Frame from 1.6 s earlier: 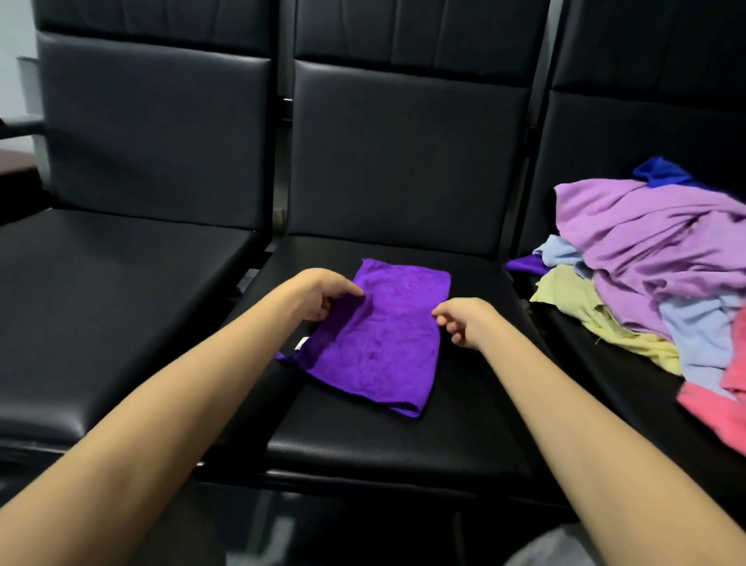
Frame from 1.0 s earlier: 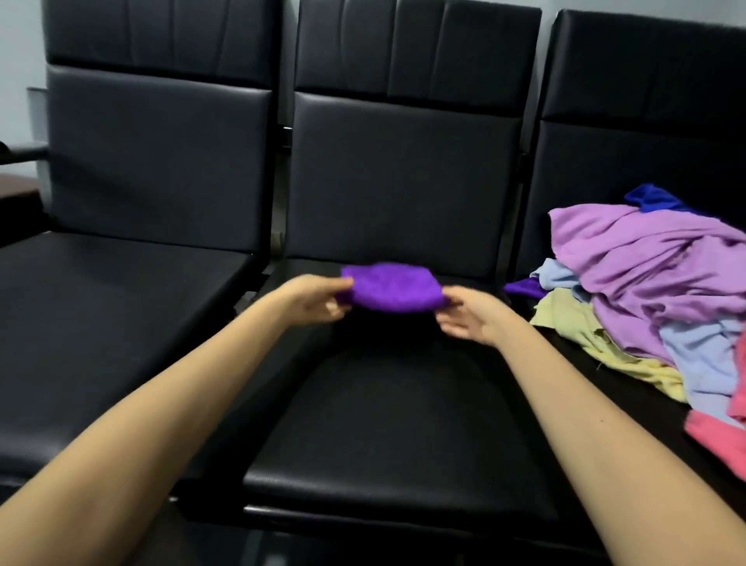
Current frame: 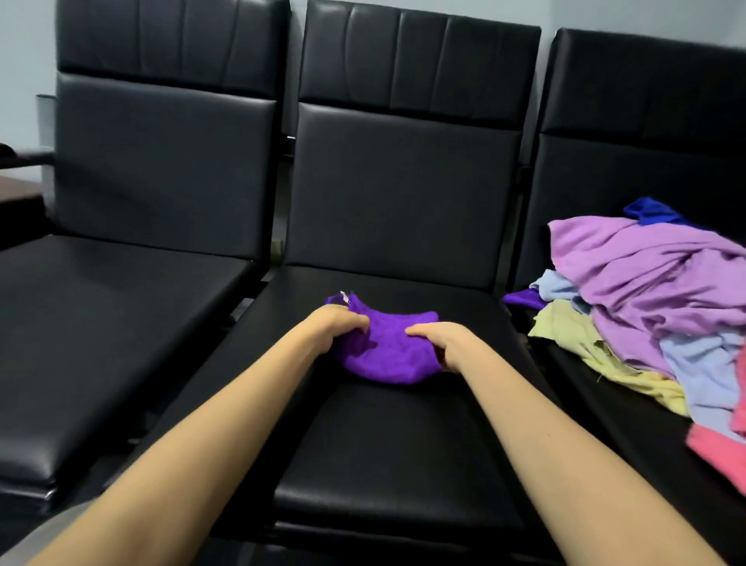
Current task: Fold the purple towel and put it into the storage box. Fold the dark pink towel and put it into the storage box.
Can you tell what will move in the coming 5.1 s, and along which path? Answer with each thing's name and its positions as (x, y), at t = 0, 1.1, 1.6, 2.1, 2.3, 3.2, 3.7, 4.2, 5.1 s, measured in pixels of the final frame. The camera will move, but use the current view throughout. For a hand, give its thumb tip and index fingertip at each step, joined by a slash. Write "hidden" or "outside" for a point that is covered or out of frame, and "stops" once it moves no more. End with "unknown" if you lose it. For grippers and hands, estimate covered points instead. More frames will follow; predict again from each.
purple towel: (389, 347) (656, 457) outside outside outside outside outside outside hidden
dark pink towel: (723, 447) (723, 447) (723, 447) (723, 447) (723, 447) outside outside (673, 426) (389, 303)
left hand: (362, 333)/(364, 326) (617, 407)/(647, 429) outside outside outside outside outside (602, 335)/(607, 323) (408, 368)/(418, 345)
right hand: (399, 332)/(409, 339) (673, 436)/(675, 422) outside outside outside outside outside (677, 368)/(681, 355) (400, 395)/(423, 339)

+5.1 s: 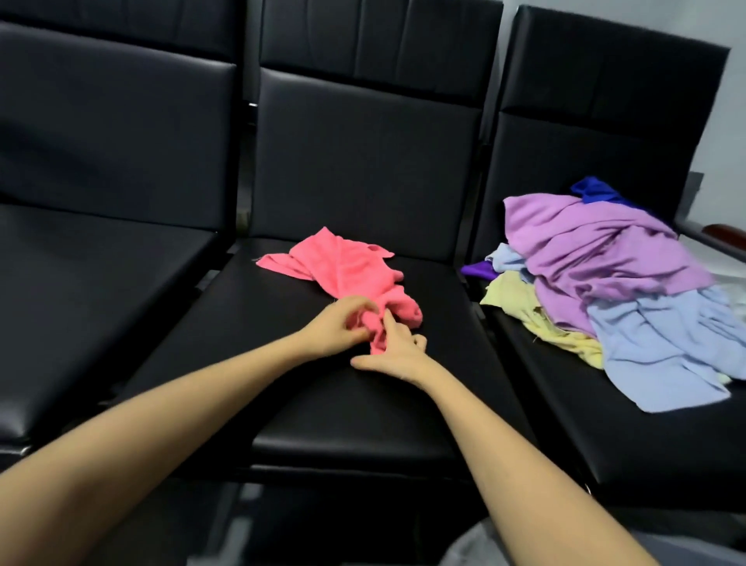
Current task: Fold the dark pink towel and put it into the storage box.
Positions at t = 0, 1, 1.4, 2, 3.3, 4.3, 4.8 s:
dark pink towel: (350, 274) (367, 295) (346, 280) (375, 263) (328, 297) (348, 306) (358, 358)
left hand: (367, 334)/(376, 313) (348, 291)/(358, 285) (380, 319)/(385, 299) (286, 197)/(293, 199) (309, 288)/(320, 292) (267, 299)/(277, 286) (285, 367)/(291, 369)
right hand: (359, 358)/(382, 307) (381, 286)/(386, 286) (374, 256)/(378, 288) (464, 241)/(450, 231) (380, 272)/(375, 265) (427, 311)/(425, 298) (433, 389)/(419, 383)

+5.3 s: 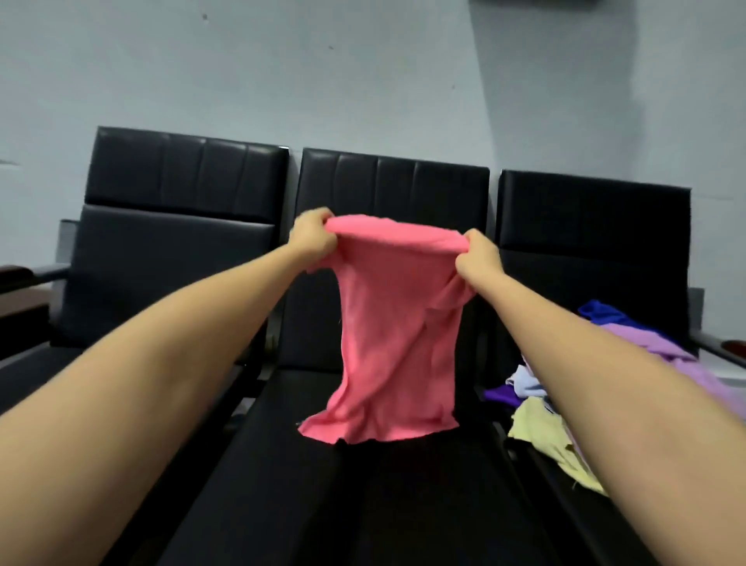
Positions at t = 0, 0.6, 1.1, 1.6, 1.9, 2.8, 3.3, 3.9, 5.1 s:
dark pink towel: (394, 327) (401, 484) (427, 513) (415, 508) (411, 519) (411, 504) (412, 506) (400, 409) (379, 459)
right hand: (473, 256)/(460, 247) (526, 553)/(499, 535) (512, 454)/(497, 441) (504, 431)/(502, 419) (458, 428)/(459, 409) (465, 434)/(462, 425) (488, 442)/(479, 449) (464, 338)/(454, 326) (458, 435)/(463, 406)

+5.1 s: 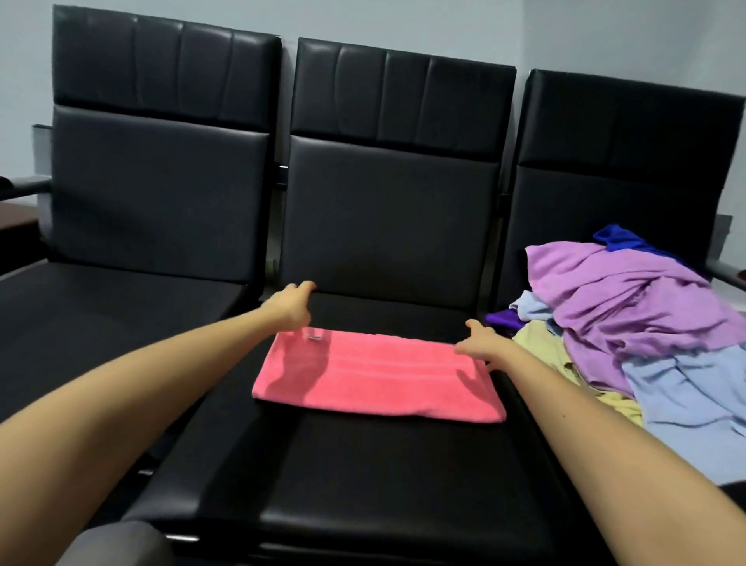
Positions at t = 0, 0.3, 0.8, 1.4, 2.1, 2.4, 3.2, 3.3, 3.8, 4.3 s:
dark pink towel: (380, 373) (381, 374) (386, 394) (388, 393) (389, 345) (388, 351) (386, 373) (386, 369) (388, 380) (425, 369)
left hand: (301, 316)/(313, 289) (394, 375)/(399, 358) (377, 358)/(376, 365) (359, 368)/(351, 363) (352, 342)/(351, 342) (355, 359)/(347, 362) (346, 332)/(344, 329) (349, 328)/(346, 327) (364, 370)/(345, 363) (417, 343)/(414, 340)
right hand: (459, 353)/(466, 327) (439, 370)/(444, 347) (436, 367)/(441, 373) (435, 374)/(443, 377) (434, 366)/(436, 374) (431, 386)/(439, 394) (434, 359)/(433, 365) (434, 356)/(437, 369) (413, 373)/(435, 370) (473, 351)/(479, 359)

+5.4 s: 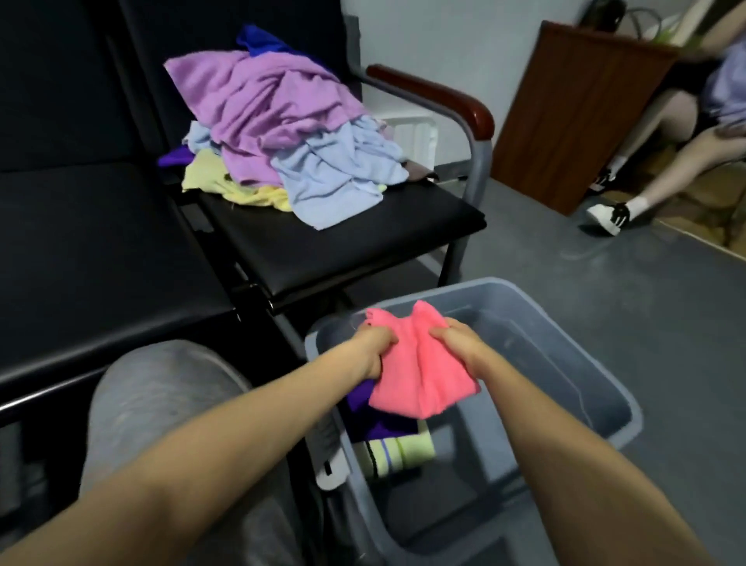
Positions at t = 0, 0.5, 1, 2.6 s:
dark pink towel: (420, 362) (391, 392) (382, 406) (382, 406)
light purple towel: (291, 103) (291, 103) (291, 103) (313, 110)
right hand: (432, 331)/(429, 324) (412, 367)/(409, 367) (382, 336)/(388, 355) (313, 199)/(339, 167)

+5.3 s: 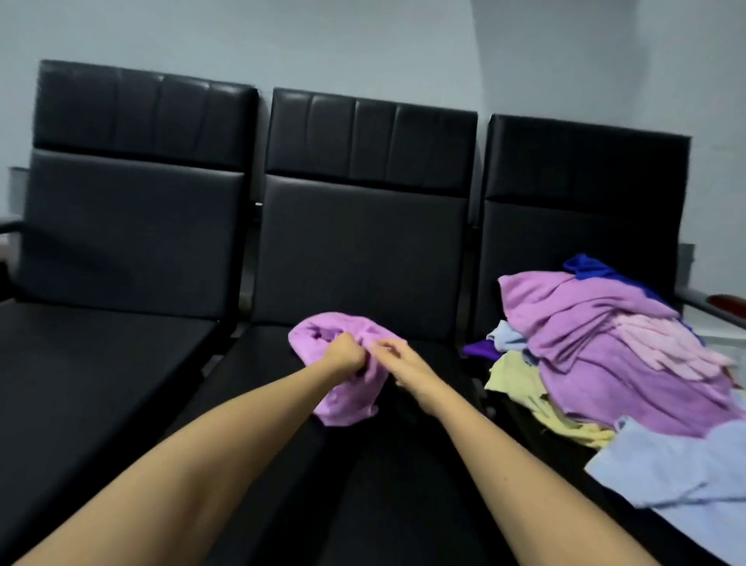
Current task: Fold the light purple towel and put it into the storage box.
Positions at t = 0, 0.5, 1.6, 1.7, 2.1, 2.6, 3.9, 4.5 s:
light purple towel: (344, 362) (356, 373) (342, 375) (334, 372) (337, 399) (360, 383) (358, 406) (344, 378)
left hand: (390, 360)/(388, 361) (356, 422)/(347, 395) (322, 397)/(320, 395) (313, 368)/(307, 377) (349, 352)/(346, 372) (325, 356)/(312, 357) (279, 405)/(288, 391) (293, 327)/(300, 334)
right hand: (360, 359)/(376, 346) (402, 362)/(394, 364) (385, 410)/(374, 404) (393, 389)/(378, 384) (328, 394)/(320, 332) (402, 347)/(403, 356) (411, 386)/(409, 376) (416, 319)/(409, 314)

